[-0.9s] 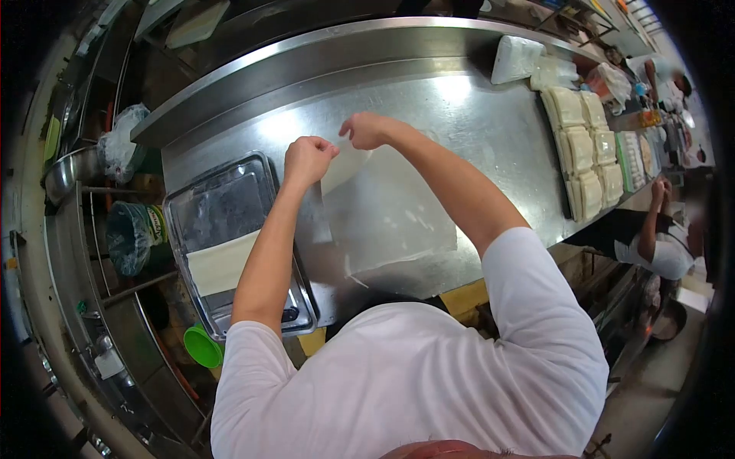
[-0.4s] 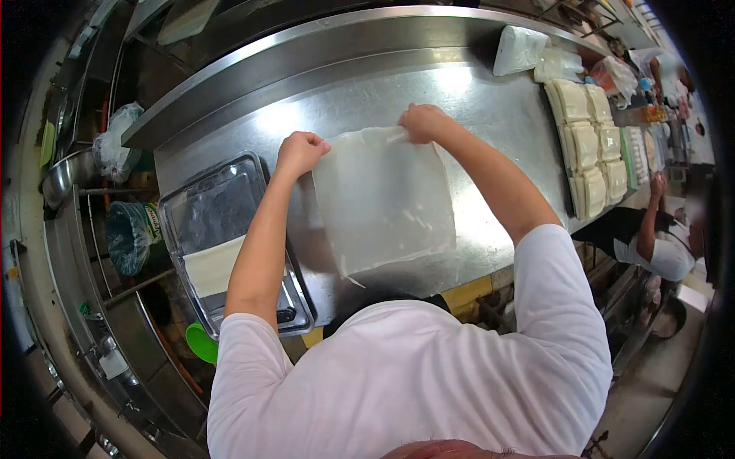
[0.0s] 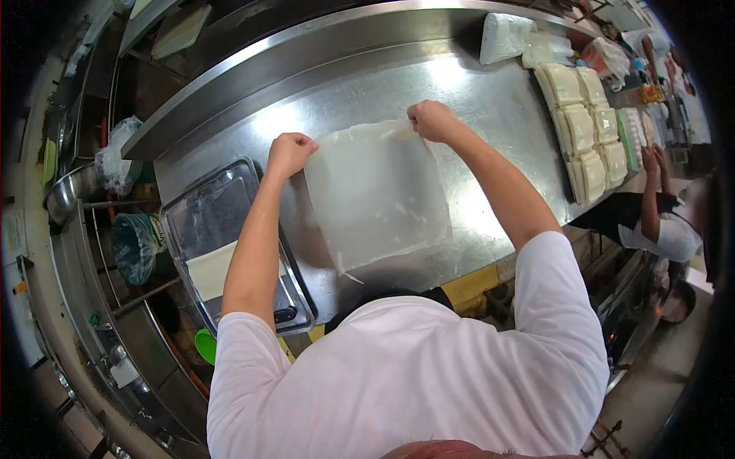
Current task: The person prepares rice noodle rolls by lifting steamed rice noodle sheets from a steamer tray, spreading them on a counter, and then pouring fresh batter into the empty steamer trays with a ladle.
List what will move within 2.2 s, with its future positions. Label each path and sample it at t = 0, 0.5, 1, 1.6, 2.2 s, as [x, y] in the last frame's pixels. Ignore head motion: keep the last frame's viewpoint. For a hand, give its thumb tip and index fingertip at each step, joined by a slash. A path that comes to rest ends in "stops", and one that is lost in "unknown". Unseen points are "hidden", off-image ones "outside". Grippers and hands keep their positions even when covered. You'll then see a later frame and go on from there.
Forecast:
translucent white rice noodle sheet: [377, 193] [382, 213] [379, 221] [382, 219] [383, 215]
left hand: [316, 147]/[311, 147] [314, 188]/[310, 186] [318, 238]/[318, 232] [304, 210]/[301, 203] [331, 193]/[320, 185]
right hand: [418, 122]/[417, 121] [444, 159]/[443, 158] [410, 195]/[415, 168] [309, 223]/[313, 192] [419, 167]/[432, 146]

